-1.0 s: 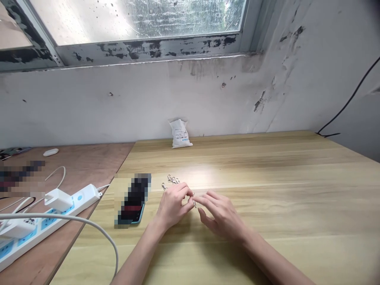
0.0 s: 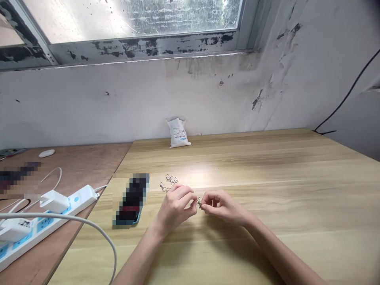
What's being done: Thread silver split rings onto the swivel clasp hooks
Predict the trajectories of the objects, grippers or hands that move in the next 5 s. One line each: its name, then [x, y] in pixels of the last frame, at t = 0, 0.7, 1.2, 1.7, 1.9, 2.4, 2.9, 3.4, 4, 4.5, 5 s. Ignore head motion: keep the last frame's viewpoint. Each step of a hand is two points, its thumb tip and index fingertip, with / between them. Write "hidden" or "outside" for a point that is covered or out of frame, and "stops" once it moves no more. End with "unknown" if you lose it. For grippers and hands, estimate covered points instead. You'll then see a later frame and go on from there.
silver split ring: [198, 199] [195, 206] [193, 214] stops
silver swivel clasp: [200, 203] [208, 194] [212, 189] [208, 189] stops
silver split ring: hidden hidden hidden hidden hidden [194, 200] [196, 198] [195, 204] [193, 194] [195, 197] [193, 208]
silver swivel clasp: hidden hidden [185, 191] [185, 191] [184, 190] [188, 194] [192, 199] [197, 204] [194, 199] [200, 197] [209, 183]
left hand: [193, 197]/[196, 203] [191, 209]/[191, 214] [179, 192]/[182, 190] [180, 188]/[182, 188] [181, 189]/[181, 192] [195, 201]/[195, 203] [195, 199]/[197, 205] [195, 205]/[195, 210] [189, 195]/[191, 197] [191, 197]/[193, 200] [189, 205]/[191, 211]
right hand: [203, 205]/[206, 211] [204, 205]/[202, 213] [218, 186]/[217, 189] [213, 190]/[212, 193] [211, 191]/[211, 195] [196, 204]/[194, 207] [198, 200]/[201, 207] [200, 204]/[200, 208] [199, 202]/[199, 202] [205, 198]/[205, 204] [212, 185]/[212, 188]

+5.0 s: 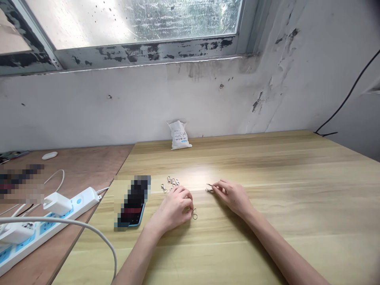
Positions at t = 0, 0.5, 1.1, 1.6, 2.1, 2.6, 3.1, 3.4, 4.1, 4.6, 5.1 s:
silver split ring: hidden hidden [190, 192] [202, 197] [199, 195] [198, 197] [196, 198] [198, 197] [195, 205] [192, 210] [193, 209]
silver swivel clasp: hidden [185, 190] hidden hidden hidden [200, 197] [198, 201] [200, 199] [199, 203] [207, 189] [210, 186]
left hand: [191, 208]/[192, 213] [180, 191]/[185, 187] [190, 192]/[190, 195] [199, 197]/[204, 197] [199, 197]/[199, 199] [198, 198]/[199, 203] [192, 198]/[194, 200] [193, 197]/[196, 199] [191, 205]/[193, 209] [189, 210]/[190, 214] [175, 193]/[178, 191]
right hand: [213, 186]/[213, 190] [214, 189]/[212, 194] [211, 190]/[211, 195] [204, 196]/[197, 207] [204, 195]/[203, 202] [203, 196]/[201, 202] [202, 203]/[199, 205] [202, 203]/[200, 201] [207, 201]/[202, 204] [210, 192]/[205, 191] [211, 189]/[208, 184]

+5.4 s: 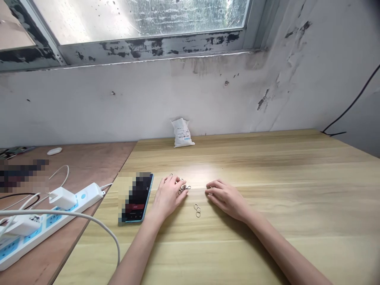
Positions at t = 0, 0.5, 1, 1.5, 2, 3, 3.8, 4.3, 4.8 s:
silver split ring: hidden hidden [192, 194] [202, 199] [201, 203] [201, 198] [199, 206] hidden hidden
silver swivel clasp: [187, 188] [187, 188] [194, 193] [204, 202] [203, 203] [206, 199] [215, 186] hidden hidden
left hand: [185, 190]/[187, 187] [184, 189]/[186, 188] [191, 192]/[190, 195] [201, 200]/[202, 204] [198, 203]/[201, 205] [199, 198]/[200, 200] [192, 203]/[196, 208] [204, 209]/[206, 210] [180, 193]/[182, 193]
right hand: [210, 195]/[206, 195] [210, 196]/[207, 196] [207, 197]/[202, 197] [203, 202]/[198, 205] [202, 205]/[200, 209] [207, 200]/[206, 203] [218, 185]/[215, 186] [210, 191]/[208, 189] [213, 190]/[211, 185]

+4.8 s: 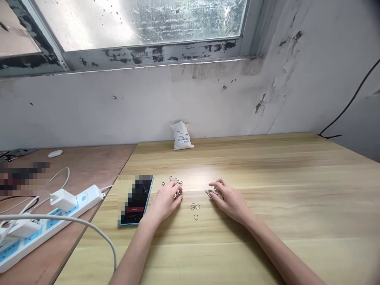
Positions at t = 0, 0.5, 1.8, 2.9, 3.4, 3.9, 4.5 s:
silver split ring: hidden [176, 195] [194, 202] [198, 201] [197, 201] [195, 198] [194, 209]
silver swivel clasp: [178, 192] [173, 193] [194, 206] hidden [199, 202] [200, 199] [213, 184]
left hand: [179, 195]/[181, 195] [176, 197]/[176, 197] [192, 200]/[189, 201] [194, 201]/[198, 204] [193, 200]/[195, 203] [191, 198]/[193, 200] [199, 225]/[206, 208]
right hand: [212, 192]/[210, 188] [212, 193]/[209, 190] [206, 198]/[198, 201] [201, 205]/[202, 214] [205, 202]/[200, 204] [208, 203]/[197, 200] [216, 195]/[213, 188]

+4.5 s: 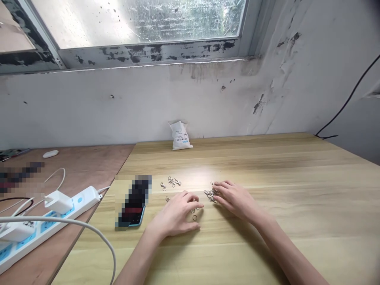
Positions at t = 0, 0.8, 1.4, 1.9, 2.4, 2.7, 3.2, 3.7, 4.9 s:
silver split ring: hidden [170, 207] [184, 203] [198, 199] [198, 199] [198, 199] [200, 203] [196, 200] [197, 202]
silver swivel clasp: [168, 199] [169, 202] [184, 201] [201, 200] [200, 200] [199, 201] [202, 206] [198, 203] [205, 202]
left hand: [199, 226]/[205, 209] [165, 199]/[168, 202] [196, 201]/[201, 203] [196, 199]/[198, 199] [195, 200]/[200, 203] [195, 200]/[198, 203] [196, 203]/[198, 207] [192, 200]/[194, 202] [194, 204]/[196, 207]
right hand: [215, 196]/[212, 189] [210, 199]/[205, 193] [198, 207]/[189, 212] [202, 200]/[201, 213] [200, 200]/[199, 211] [200, 200]/[200, 211] [201, 203]/[199, 213] [201, 201]/[201, 205] [204, 202]/[203, 205]

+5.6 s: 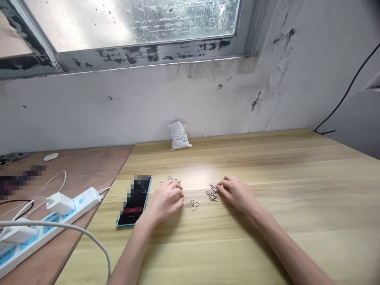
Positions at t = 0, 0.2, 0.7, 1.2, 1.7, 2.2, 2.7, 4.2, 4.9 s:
silver swivel clasp with ring: hidden [177, 182] [183, 187] [191, 194] [197, 195] [200, 197] [202, 196] [200, 199] [200, 198]
left hand: [180, 197]/[182, 199] [166, 185]/[171, 182] [177, 184]/[178, 187] [191, 190]/[193, 192] [197, 193]/[198, 199] [197, 198]/[201, 198] [197, 200]/[201, 199] [197, 200]/[198, 203] [194, 199]/[196, 203]
right hand: [219, 185]/[218, 189] [215, 185]/[213, 182] [206, 195]/[202, 186] [203, 197]/[196, 191] [200, 200]/[199, 205] [202, 194]/[205, 208] [203, 192]/[204, 205] [201, 193]/[202, 207] [201, 195]/[203, 207]

